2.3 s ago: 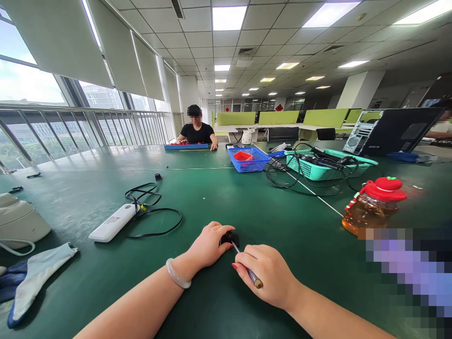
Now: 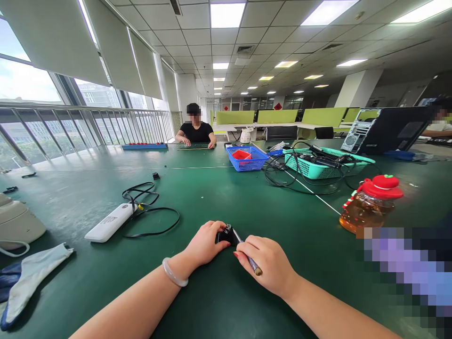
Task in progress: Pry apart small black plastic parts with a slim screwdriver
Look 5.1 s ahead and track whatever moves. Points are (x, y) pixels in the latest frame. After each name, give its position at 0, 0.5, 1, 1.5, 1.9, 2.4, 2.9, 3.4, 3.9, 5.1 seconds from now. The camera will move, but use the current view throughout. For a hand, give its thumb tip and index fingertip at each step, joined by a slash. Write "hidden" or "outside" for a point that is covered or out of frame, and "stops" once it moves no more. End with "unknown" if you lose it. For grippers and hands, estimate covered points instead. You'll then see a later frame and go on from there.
slim clear-handled screwdriver: (246, 253) (247, 270) (246, 258) (255, 239) (262, 230) (255, 246) (255, 252) (257, 248) (250, 255) (262, 223)
small black insert with metal contacts: (229, 228) (228, 233) (231, 229) (235, 229) (241, 224) stops
left hand: (226, 243)/(227, 231) (226, 243)/(227, 231) (227, 243)/(228, 232) (229, 244)/(234, 230) (230, 246)/(232, 233) (231, 249)/(233, 233) (231, 248)/(233, 232) (232, 251)/(233, 233) (235, 257)/(237, 238) (219, 229)/(226, 224)
right hand: (239, 250)/(241, 257) (239, 268)/(241, 274) (238, 256)/(240, 262) (246, 231)/(246, 243) (260, 217)/(261, 232) (244, 239)/(250, 252) (243, 246)/(254, 262) (246, 235)/(256, 255) (237, 248)/(248, 266) (254, 220)/(252, 222)

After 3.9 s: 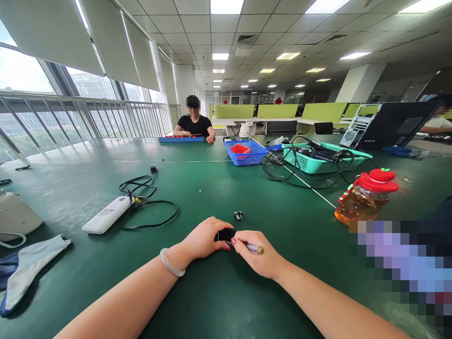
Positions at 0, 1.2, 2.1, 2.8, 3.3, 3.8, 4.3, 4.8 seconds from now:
slim clear-handled screwdriver: (246, 246) (259, 215) (256, 219) (276, 221) (272, 230) (268, 238) (266, 244) (264, 248)
small black plastic housing: (226, 235) (227, 235) (218, 227) (228, 234) (217, 238) (153, 256) (120, 259) (117, 268)
left hand: (232, 248)/(234, 230) (216, 222)/(223, 216) (226, 232)/(226, 217) (237, 244)/(235, 236) (220, 245)/(222, 237) (157, 262)/(161, 253) (130, 264)/(133, 248) (133, 271)/(133, 267)
right hand: (233, 239)/(244, 256) (251, 212)/(249, 214) (255, 209)/(248, 223) (271, 202)/(256, 201) unknown

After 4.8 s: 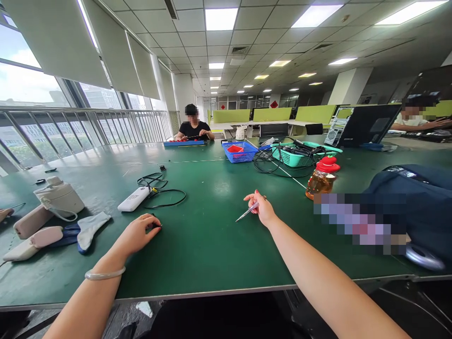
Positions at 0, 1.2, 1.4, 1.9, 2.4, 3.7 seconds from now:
left hand: (162, 228)/(160, 228) (147, 216)/(156, 211) (151, 216)/(157, 212) (154, 217)/(157, 214) (154, 221)/(156, 215) (147, 210)/(146, 218)

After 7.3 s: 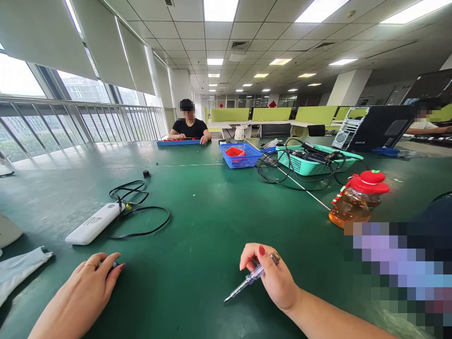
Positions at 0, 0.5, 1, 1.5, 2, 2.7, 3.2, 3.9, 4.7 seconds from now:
slim clear-handled screwdriver: (253, 277) (253, 276) (252, 275) (265, 262) (254, 259) (237, 277) (232, 280) (235, 279) (231, 273)
small black plastic housing: hidden hidden (116, 272) (231, 244) (221, 242) stops
right hand: (258, 245)/(241, 273) (258, 245)/(242, 272) (260, 245)/(243, 272) (277, 246)/(259, 269) (242, 259)/(245, 269) (231, 275)/(234, 284) (228, 279)/(231, 290) (226, 278)/(229, 280) (226, 277)/(225, 274)

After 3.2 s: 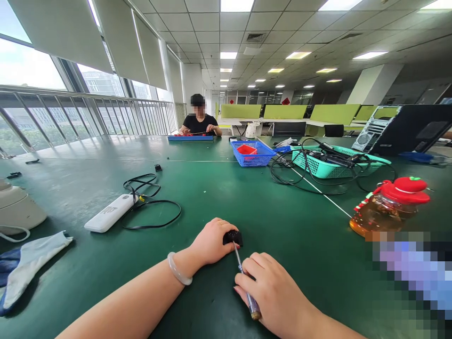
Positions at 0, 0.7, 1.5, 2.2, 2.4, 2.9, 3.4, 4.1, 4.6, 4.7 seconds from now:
slim clear-handled screwdriver: (245, 281) (249, 279) (246, 274) (251, 261) (253, 257) (252, 261) (250, 260) (252, 259) (255, 249) (255, 247)
left hand: (238, 247)/(240, 234) (237, 246)/(240, 232) (237, 244)/(240, 228) (231, 239)/(236, 226) (230, 237)/(236, 223) stops
right hand: (242, 279)/(245, 290) (239, 278)/(243, 281) (239, 277)/(239, 274) (247, 265)/(242, 259) (248, 256)/(245, 256) (247, 262)/(241, 261) (250, 261)/(242, 257) (251, 260)/(243, 255) (255, 250)/(246, 244) (255, 248)/(246, 242)

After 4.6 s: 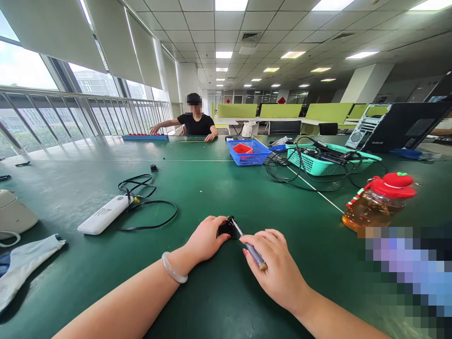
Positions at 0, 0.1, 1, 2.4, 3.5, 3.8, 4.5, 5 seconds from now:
slim clear-handled screwdriver: (249, 247) (250, 245) (258, 238) (255, 248) (252, 255) (259, 249) (259, 243) (262, 227)
small black plastic housing: (227, 230) (229, 230) (228, 231) (228, 234) (231, 239) stops
left hand: (227, 235)/(230, 222) (227, 235)/(230, 223) (230, 238)/(233, 225) (230, 241)/(234, 228) (235, 252)/(237, 231) (234, 250)/(237, 233) (231, 236)/(241, 225) (220, 228)/(225, 224)
right hand: (249, 248)/(240, 242) (249, 246)/(241, 240) (254, 236)/(250, 239) (252, 244)/(250, 253) (249, 252)/(246, 259) (255, 247)/(253, 254) (257, 241)/(251, 244) (258, 227)/(254, 228)

